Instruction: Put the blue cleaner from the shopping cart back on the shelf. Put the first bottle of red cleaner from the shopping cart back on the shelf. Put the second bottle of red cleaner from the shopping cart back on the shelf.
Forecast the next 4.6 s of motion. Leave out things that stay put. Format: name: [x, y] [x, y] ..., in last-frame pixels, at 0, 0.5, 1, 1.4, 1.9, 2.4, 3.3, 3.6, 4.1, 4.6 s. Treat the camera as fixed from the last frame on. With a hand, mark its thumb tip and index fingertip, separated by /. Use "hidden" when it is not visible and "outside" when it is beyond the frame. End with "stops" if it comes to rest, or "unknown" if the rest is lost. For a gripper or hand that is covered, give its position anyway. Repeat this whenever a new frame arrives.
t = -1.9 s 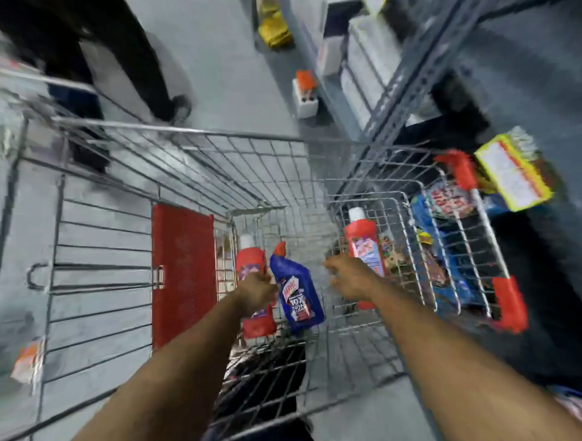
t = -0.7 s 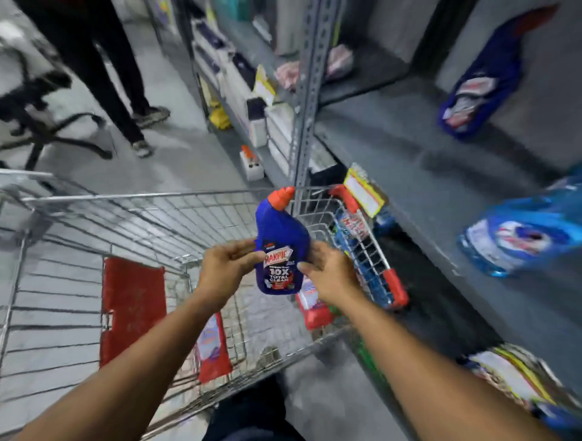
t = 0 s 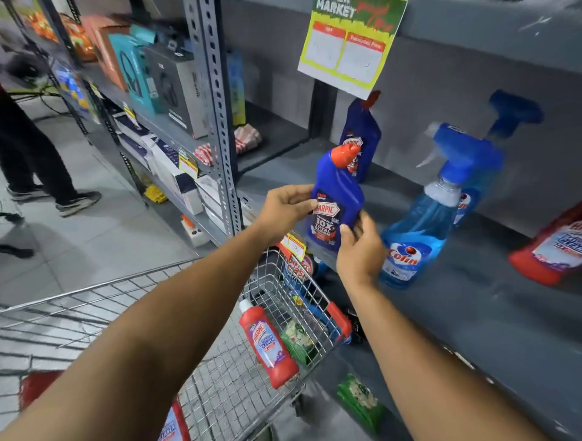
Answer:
red Harpic cleaner bottle with white cap: [267, 345] [267, 345] [267, 340] [261, 340] [239, 303] [498, 345] outside outside stops
left hand: [313, 208]/[315, 195] [244, 271]/[245, 265] [249, 331]/[250, 331] [246, 332]/[248, 336] [221, 300]/[225, 297] [485, 347]/[510, 342] outside [381, 344]/[379, 333] [132, 374]/[131, 382] [152, 413]/[151, 410]
right hand: [342, 226]/[355, 208] [287, 293]/[283, 284] [276, 340]/[277, 336] [268, 335]/[268, 326] [256, 310]/[256, 291] [516, 384]/[544, 364] outside outside [213, 350]/[212, 335] [181, 400]/[184, 397]

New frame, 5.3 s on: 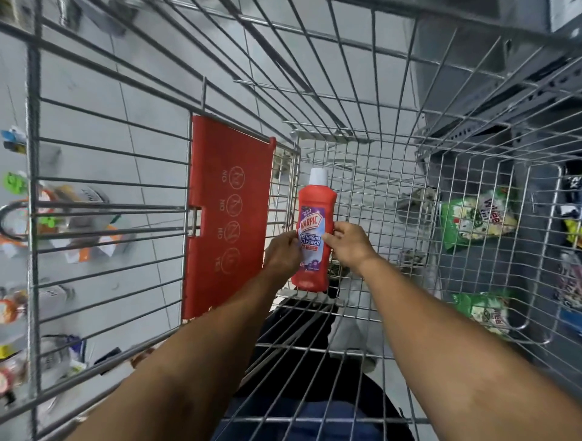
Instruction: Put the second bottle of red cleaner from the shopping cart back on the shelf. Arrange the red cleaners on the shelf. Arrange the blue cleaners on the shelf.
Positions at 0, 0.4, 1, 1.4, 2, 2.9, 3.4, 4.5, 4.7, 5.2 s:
red Harpic cleaner bottle with white cap: [314, 233] [337, 231] outside hidden hidden hidden hidden hidden hidden hidden
left hand: [294, 238]/[307, 240] [323, 233]/[332, 246] outside unknown
right hand: [322, 235]/[324, 228] [351, 238]/[352, 227] outside unknown

